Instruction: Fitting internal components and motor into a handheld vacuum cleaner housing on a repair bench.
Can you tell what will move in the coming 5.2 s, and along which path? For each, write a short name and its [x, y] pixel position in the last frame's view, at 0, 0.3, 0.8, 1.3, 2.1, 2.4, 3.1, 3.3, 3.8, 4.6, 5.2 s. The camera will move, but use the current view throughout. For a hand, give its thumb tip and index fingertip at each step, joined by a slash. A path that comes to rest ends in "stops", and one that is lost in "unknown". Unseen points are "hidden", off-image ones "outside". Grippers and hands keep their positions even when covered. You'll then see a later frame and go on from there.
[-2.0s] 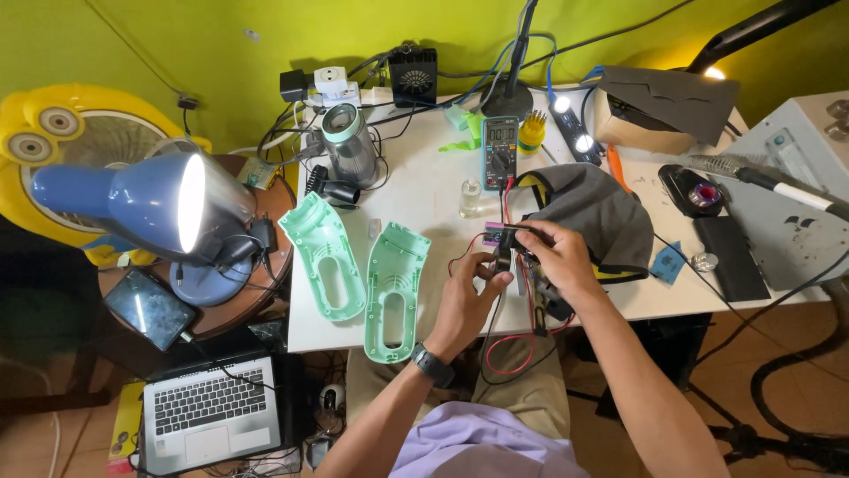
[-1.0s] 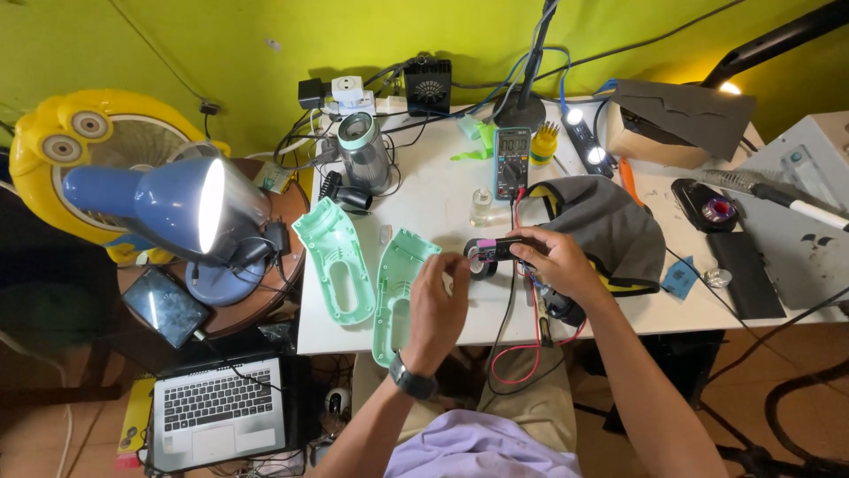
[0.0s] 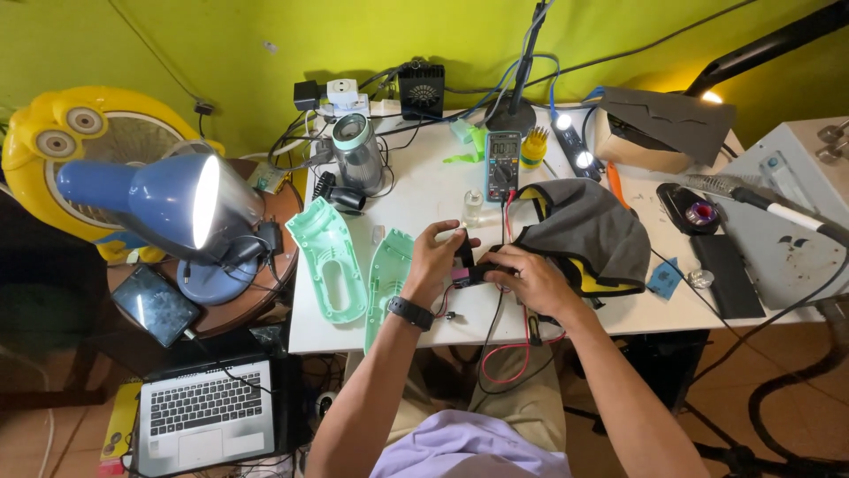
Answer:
battery pack with wires: [475, 272] [475, 276] [497, 242] [494, 247] [496, 256] [487, 268] [480, 285] [479, 285] [497, 258] [508, 256] [508, 251]
roll of black electrical tape: [464, 248] [457, 237] [482, 254] [481, 271] [466, 266] [473, 256] [467, 257] [461, 257] [474, 260] [496, 285] [489, 273]
left hand: [464, 232]/[460, 222] [452, 225]/[448, 215] [486, 245]/[479, 228] [486, 272]/[477, 264] [482, 273]/[469, 256] [470, 283]/[457, 236] [456, 241]/[459, 228] [457, 244]/[453, 230] [470, 255]/[466, 231] [431, 246]/[442, 222] [488, 279]/[477, 278]
right hand: [484, 276]/[479, 259] [486, 276]/[481, 260] [507, 241]/[509, 235] [507, 249]/[505, 236] [500, 260]/[497, 250] [492, 274]/[487, 263] [482, 295]/[476, 276] [482, 295]/[478, 275] [492, 267]/[495, 257] [507, 261]/[506, 248] [509, 259]/[511, 242]

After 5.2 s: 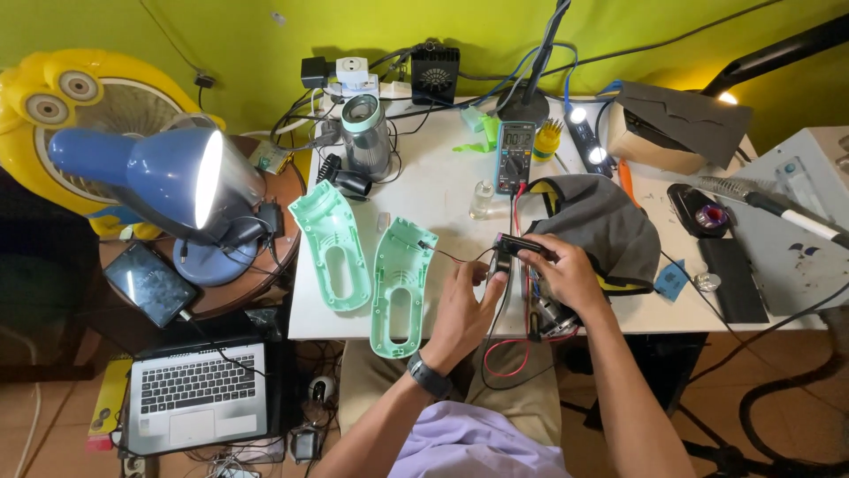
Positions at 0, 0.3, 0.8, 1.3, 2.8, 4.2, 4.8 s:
battery pack with wires: [519, 246] [516, 248] [519, 248] [520, 258] [510, 245] [512, 250] [500, 256]
roll of black electrical tape: [500, 267] [498, 269] [500, 274] [492, 245] [488, 248] [483, 257] [478, 250]
left hand: [500, 273]/[487, 272] [505, 266]/[503, 273] [504, 271]/[496, 283] [494, 261]/[489, 257] [478, 251]/[476, 229] [487, 276]/[481, 267] [486, 274]/[479, 240]
right hand: [520, 253]/[522, 236] [518, 256]/[520, 240] [527, 259]/[528, 247] [527, 265]/[523, 254] [504, 255]/[507, 240] [523, 255]/[517, 242] [507, 260]/[500, 242]

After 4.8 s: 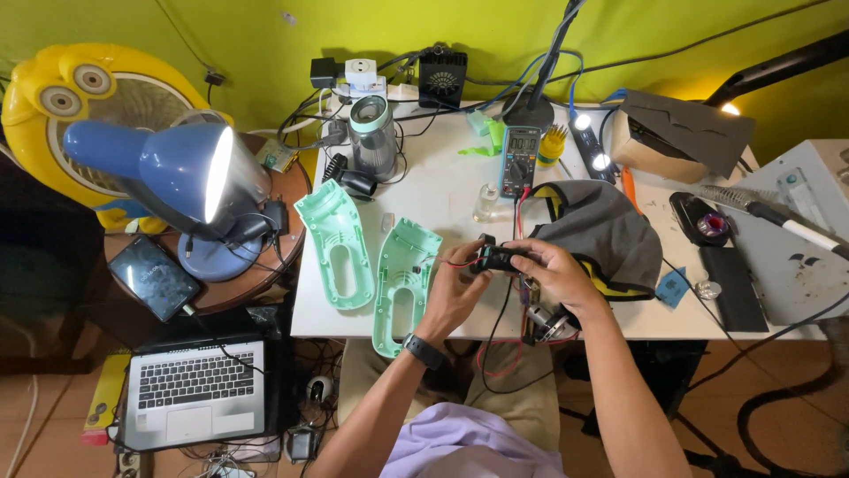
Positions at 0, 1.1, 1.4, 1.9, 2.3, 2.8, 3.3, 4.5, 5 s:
battery pack with wires: [504, 259] [499, 250] [495, 251] [492, 251] [491, 255] [484, 251] [485, 253] [488, 240] [489, 240]
roll of black electrical tape: [483, 252] [481, 250] [475, 251] [467, 254] [466, 254] hidden hidden [467, 261] [468, 263]
metal utility knife: [529, 319] [529, 319] [531, 306] [537, 268] [560, 233] [513, 275] [509, 257] [495, 262] [493, 258]
left hand: [490, 276]/[483, 242] [493, 257]/[481, 247] [491, 251]/[482, 247] [487, 257]/[481, 251] [476, 254]/[475, 255] [487, 265]/[473, 253] [492, 280]/[469, 259] [481, 269]/[484, 227] [480, 275]/[484, 229]
right hand: [511, 263]/[504, 245] [535, 260]/[538, 252] [544, 281]/[551, 283] [537, 252]/[548, 247] [563, 211]/[551, 200] [513, 253]/[510, 240] [503, 258]/[498, 246] [500, 268]/[492, 259] [496, 267]/[488, 263]

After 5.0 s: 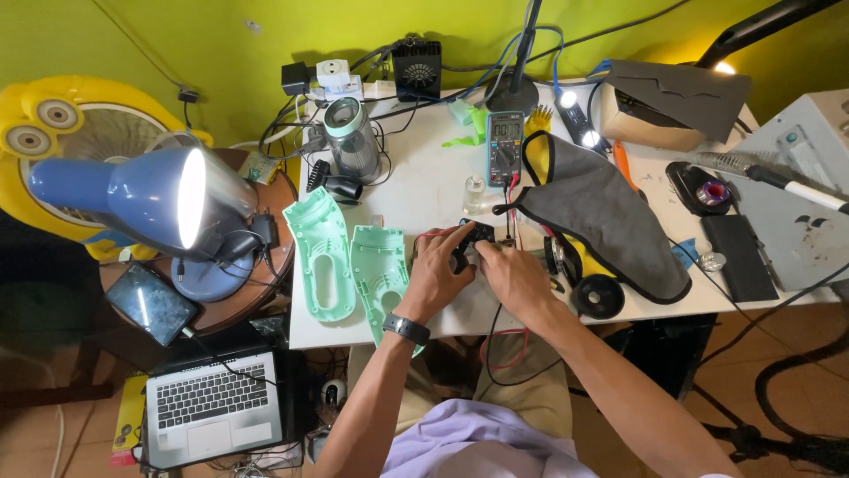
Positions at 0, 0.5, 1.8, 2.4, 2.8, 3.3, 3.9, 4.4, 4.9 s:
battery pack with wires: [478, 234] [479, 235] [478, 239] [461, 235] [453, 234] [452, 239] [466, 236] [471, 238] [473, 240]
metal utility knife: [483, 252] [529, 279] hidden [546, 228] stops
left hand: [472, 270]/[472, 223] [473, 271]/[468, 224] [466, 254]/[467, 222] [465, 240]/[458, 229] [457, 243]/[452, 223] [458, 254]/[453, 223] [463, 236]/[466, 224] [472, 235]/[468, 228] [465, 243]/[473, 228]
right hand: [488, 261]/[479, 257] [480, 258]/[473, 256] [522, 230]/[507, 223] [474, 246]/[456, 220] [478, 253]/[452, 224] [468, 256]/[448, 233] [463, 255]/[464, 220] [476, 243]/[472, 228] [472, 241]/[474, 216]

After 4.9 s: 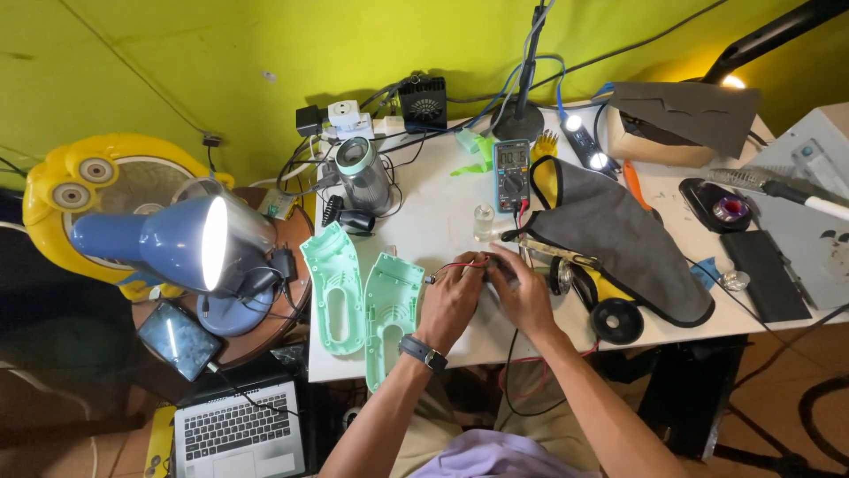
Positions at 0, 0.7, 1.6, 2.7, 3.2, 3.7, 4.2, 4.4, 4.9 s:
left hand: [478, 271]/[486, 257] [485, 254]/[480, 261] [493, 261]/[471, 244] [484, 287]/[466, 246] [484, 288]/[459, 239] [489, 288]/[485, 255] [485, 279]/[474, 251] [489, 276]/[483, 255] [496, 261]/[490, 256]
right hand: [484, 270]/[486, 245] [491, 256]/[487, 258] [479, 288]/[496, 259] [495, 279]/[487, 262] [496, 280]/[492, 262] [501, 283]/[494, 265] [497, 282]/[493, 275] [502, 279]/[498, 266] [502, 278]/[507, 261]

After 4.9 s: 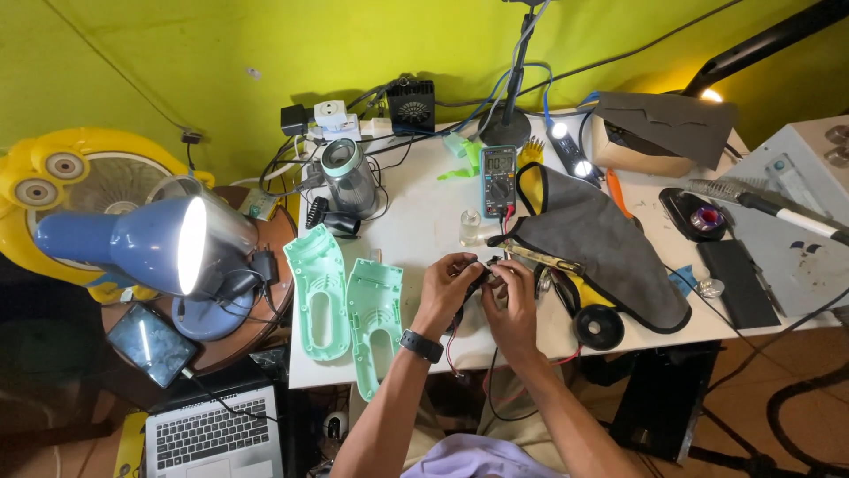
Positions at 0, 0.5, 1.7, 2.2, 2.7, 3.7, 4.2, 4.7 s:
battery pack with wires: [476, 276] [456, 272] [465, 274] [455, 261] [452, 264] [452, 277] stops
vacuum motor assembly: [540, 279] [540, 279] [540, 279] [540, 279] [523, 284] [516, 284] [505, 291] [537, 291]
left hand: [482, 264]/[476, 259] [473, 284]/[466, 263] [475, 264]/[472, 260] [468, 267]/[465, 254] [465, 279]/[463, 260] [486, 330]/[478, 281] [528, 311]/[500, 262] [559, 314]/[539, 264]
right hand: [488, 281]/[493, 264] [485, 281]/[476, 270] [483, 277]/[484, 269] [504, 284]/[500, 266] [510, 294]/[530, 257] [501, 299]/[537, 258] [589, 309]/[626, 289] [609, 319]/[617, 310]

